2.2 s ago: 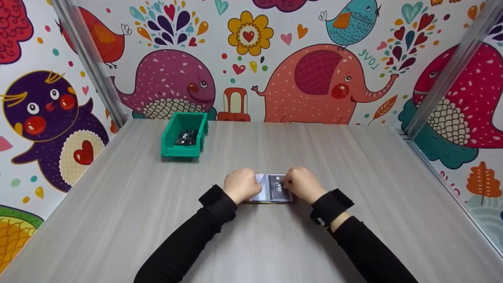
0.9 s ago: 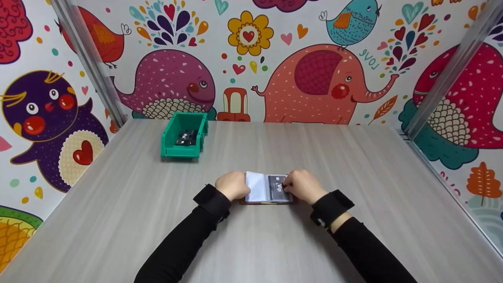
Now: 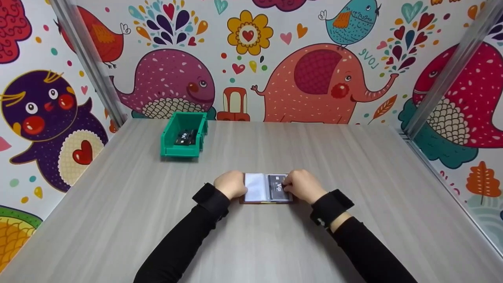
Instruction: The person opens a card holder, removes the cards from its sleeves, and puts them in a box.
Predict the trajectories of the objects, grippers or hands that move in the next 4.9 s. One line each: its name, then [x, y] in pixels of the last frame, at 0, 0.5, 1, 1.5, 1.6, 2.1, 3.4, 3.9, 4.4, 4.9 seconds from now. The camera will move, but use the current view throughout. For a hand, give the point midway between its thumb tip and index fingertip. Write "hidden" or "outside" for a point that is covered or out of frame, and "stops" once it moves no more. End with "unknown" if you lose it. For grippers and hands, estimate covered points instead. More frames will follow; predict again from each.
left hand: [241, 192] [241, 191] [241, 192] [241, 192] [241, 192] [241, 191] [262, 189] [263, 193] [265, 193] [268, 192]

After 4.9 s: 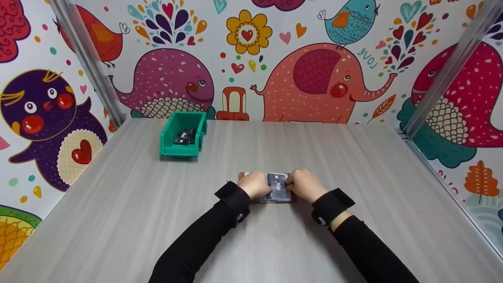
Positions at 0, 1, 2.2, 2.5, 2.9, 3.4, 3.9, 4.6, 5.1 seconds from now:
black VIP card: [277, 186] [277, 186] [263, 183] [260, 183] [255, 181] [250, 180] [235, 168] [208, 142] [194, 133]
left hand: [267, 191] [267, 191] [252, 190] [248, 189] [244, 190] [238, 188] [223, 176] [196, 153] [184, 144]

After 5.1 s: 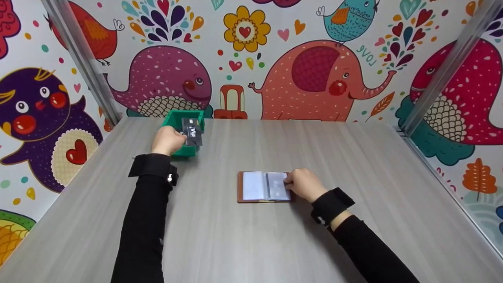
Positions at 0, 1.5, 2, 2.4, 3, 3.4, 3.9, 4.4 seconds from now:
left hand: [182, 143] [175, 141] [176, 142] [177, 144] [195, 152] [217, 161] [236, 174] [245, 184]

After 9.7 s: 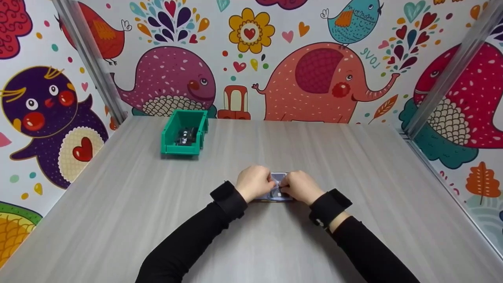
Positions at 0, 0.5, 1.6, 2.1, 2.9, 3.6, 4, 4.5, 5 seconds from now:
left hand: [271, 188] [271, 195] [266, 193] [264, 190] [243, 186] stops

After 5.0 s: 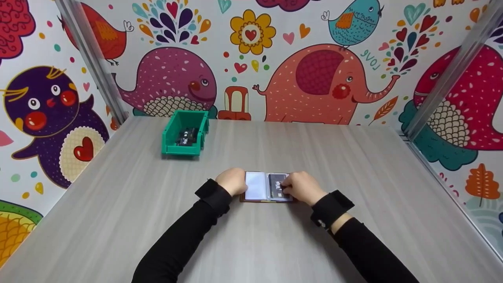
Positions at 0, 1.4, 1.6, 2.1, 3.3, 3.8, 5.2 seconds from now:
left hand: [242, 189] [243, 187] [252, 185] [263, 188] [267, 189] [266, 189] [261, 188]

